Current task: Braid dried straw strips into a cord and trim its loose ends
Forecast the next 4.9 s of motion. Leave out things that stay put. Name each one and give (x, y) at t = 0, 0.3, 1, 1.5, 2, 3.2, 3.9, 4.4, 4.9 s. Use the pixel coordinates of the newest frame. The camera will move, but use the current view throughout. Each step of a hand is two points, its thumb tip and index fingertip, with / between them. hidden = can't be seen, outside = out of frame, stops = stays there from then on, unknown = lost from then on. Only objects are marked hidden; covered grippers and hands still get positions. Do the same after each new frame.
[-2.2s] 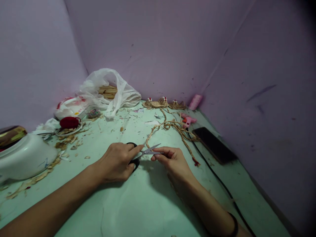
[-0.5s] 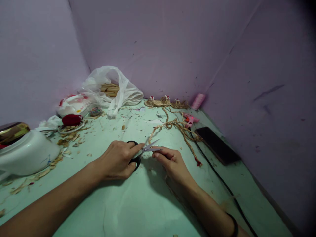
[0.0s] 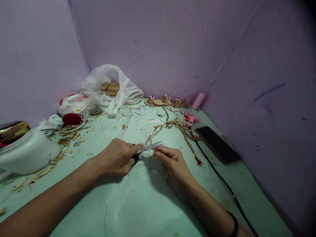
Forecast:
black-handled scissors: (144, 149) (139, 139) (141, 141) (140, 136) (131, 129) (145, 148) (145, 152) (145, 153) (143, 147)
braided straw cord: (152, 137) (155, 137) (156, 140) (147, 140) (142, 139) (149, 135) (146, 138) (147, 138) (148, 135)
left hand: (129, 159)/(143, 151) (131, 150)/(140, 145) (134, 151)/(141, 141) (145, 142)/(144, 136) (140, 134)/(136, 129) (132, 157)/(145, 141) (129, 161)/(147, 147) (128, 159)/(144, 156) (128, 156)/(143, 146)
right hand: (155, 154)/(151, 154) (157, 151)/(155, 147) (156, 155)/(153, 146) (152, 172)/(137, 167) (152, 167)/(145, 162) (158, 153)/(157, 150) (156, 158)/(155, 154) (156, 158)/(157, 154) (155, 154)/(153, 155)

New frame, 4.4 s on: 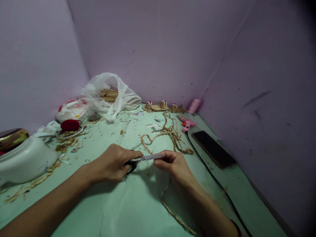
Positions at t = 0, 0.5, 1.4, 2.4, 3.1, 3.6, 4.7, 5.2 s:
black-handled scissors: (142, 159) (140, 153) (141, 162) (141, 161) (142, 164) (142, 164) (129, 136) (149, 133)
braided straw cord: (144, 144) (146, 140) (147, 145) (143, 149) (142, 151) (142, 150) (138, 150) (135, 158)
left hand: (125, 165)/(141, 162) (126, 162)/(141, 152) (125, 169)/(144, 160) (125, 168)/(144, 160) (124, 172)/(144, 169) (123, 172)/(146, 164) (138, 142)/(133, 137) (155, 143)/(149, 137)
right hand: (153, 163)/(154, 160) (152, 159)/(150, 160) (152, 171)/(153, 168) (153, 168)/(154, 162) (153, 171)/(154, 166) (150, 173)/(152, 167) (141, 168)/(144, 173) (133, 187)/(133, 188)

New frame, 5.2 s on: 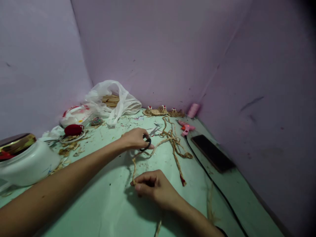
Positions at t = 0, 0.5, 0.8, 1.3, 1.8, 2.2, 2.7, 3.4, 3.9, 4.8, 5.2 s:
black-handled scissors: (149, 137) (139, 112) (133, 99) (135, 137) (139, 140) (139, 138) (139, 141) (145, 155) (145, 157) (145, 160) (133, 143)
braided straw cord: (135, 161) (152, 136) (146, 137) (137, 156) (140, 158) (141, 160) (146, 150) (148, 142) (149, 142) (150, 146) (150, 148)
right hand: (133, 189)/(133, 191) (141, 179)/(142, 180) (150, 156)/(149, 159) (136, 174)/(139, 173) (137, 170)/(135, 172) (140, 167)/(139, 166) (146, 161)/(148, 161) (155, 159)/(154, 156) (157, 164)/(156, 160) (155, 165)/(153, 162) (155, 166)/(156, 161)

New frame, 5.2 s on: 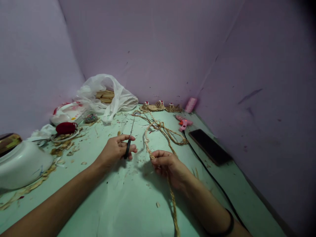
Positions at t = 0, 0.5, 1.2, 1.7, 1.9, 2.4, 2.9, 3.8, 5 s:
black-handled scissors: (130, 140) (139, 141) (145, 150) (146, 153) (146, 153) (143, 149) (133, 139) (134, 138) (141, 156)
braided straw cord: (147, 145) (142, 158) (151, 138) (150, 141) (150, 141) (152, 139) (141, 154) (144, 151) (147, 144)
left hand: (137, 147)/(135, 141) (148, 149)/(142, 140) (138, 164)/(147, 148) (136, 165)/(150, 147) (135, 165)/(150, 149) (139, 160)/(146, 153) (141, 144)/(139, 137) (142, 145)/(137, 137) (127, 166)/(144, 157)
right hand: (153, 163)/(153, 157) (142, 164)/(143, 165) (154, 150)/(152, 144) (151, 155)/(149, 150) (151, 155)/(149, 154) (154, 152)/(151, 147) (142, 165)/(140, 163) (146, 162)/(146, 158) (149, 161)/(151, 156)

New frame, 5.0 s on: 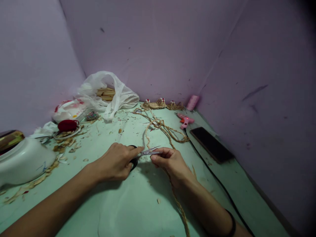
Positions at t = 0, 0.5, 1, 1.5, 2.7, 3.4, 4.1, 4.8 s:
black-handled scissors: (142, 153) (131, 136) (133, 133) (139, 139) (141, 147) (143, 151) (133, 136) (140, 151)
braided straw cord: (148, 142) (148, 142) (141, 152) (145, 145) (148, 138) (145, 139) (147, 140) (148, 139)
left hand: (128, 163)/(145, 154) (136, 147)/(137, 140) (141, 140)/(137, 131) (150, 146)/(142, 137) (131, 158)/(142, 145) (130, 161)/(144, 149) (133, 147)/(137, 140) (127, 159)/(142, 147)
right hand: (150, 158)/(152, 154) (151, 156)/(154, 152) (141, 167)/(145, 163) (145, 154)/(145, 159) (154, 151)/(153, 148) (153, 156)/(151, 150) (152, 155)/(153, 153) (156, 152)/(155, 149)

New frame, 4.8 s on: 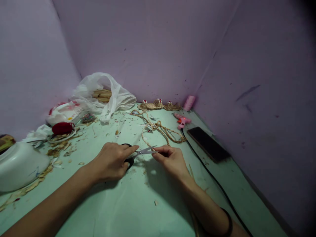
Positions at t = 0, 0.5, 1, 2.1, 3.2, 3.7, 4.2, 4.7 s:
black-handled scissors: (137, 153) (137, 153) (135, 146) (140, 153) (136, 141) (132, 135) (139, 147) (139, 149)
braided straw cord: (145, 140) (145, 140) (148, 141) (140, 141) (140, 158) (140, 153) (150, 131) (152, 133)
left hand: (124, 161)/(139, 149) (123, 161)/(140, 155) (124, 154)/(135, 147) (128, 164)/(141, 151) (146, 147)/(139, 139) (144, 141)/(136, 134) (128, 160)/(137, 144) (127, 156)/(138, 144)
right hand: (153, 153)/(152, 151) (153, 152)/(153, 153) (154, 149)/(152, 149) (149, 157)/(147, 153) (143, 166)/(142, 162) (140, 159)/(140, 161) (155, 146)/(151, 145) (155, 146)/(154, 148)

